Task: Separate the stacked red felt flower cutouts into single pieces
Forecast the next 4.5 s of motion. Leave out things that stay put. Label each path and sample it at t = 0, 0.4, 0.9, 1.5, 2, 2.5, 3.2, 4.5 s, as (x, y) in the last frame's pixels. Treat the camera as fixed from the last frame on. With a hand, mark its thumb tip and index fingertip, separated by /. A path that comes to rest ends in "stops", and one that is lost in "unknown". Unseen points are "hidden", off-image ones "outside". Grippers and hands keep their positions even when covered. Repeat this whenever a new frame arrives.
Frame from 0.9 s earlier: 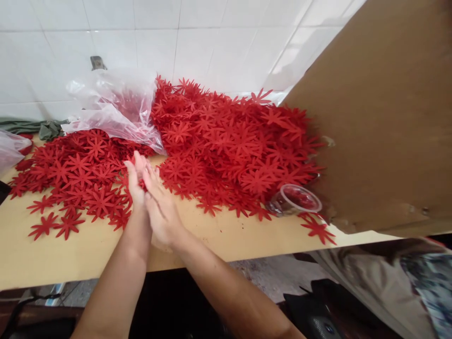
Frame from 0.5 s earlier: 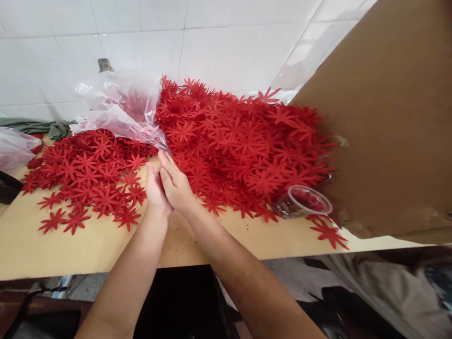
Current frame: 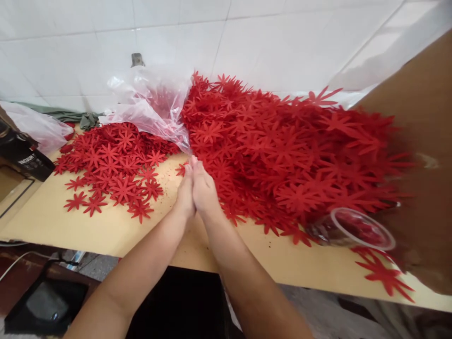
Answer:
small stack of red felt flower cutouts: hidden hidden hidden hidden (200, 183) (200, 184) hidden (195, 172)
left hand: (187, 166)/(196, 157) (185, 166)/(207, 156) (185, 166)/(207, 154) (181, 163)/(209, 154) (198, 170)/(207, 170) (194, 168)/(206, 168) (195, 165)/(216, 161) (169, 160)/(201, 159)
right hand: (198, 162)/(191, 156) (196, 170)/(196, 144) (187, 177)/(185, 146) (179, 170)/(180, 149) (289, 175)/(271, 176) (329, 222)/(348, 234) (195, 168)/(208, 156) (189, 184)/(191, 163)

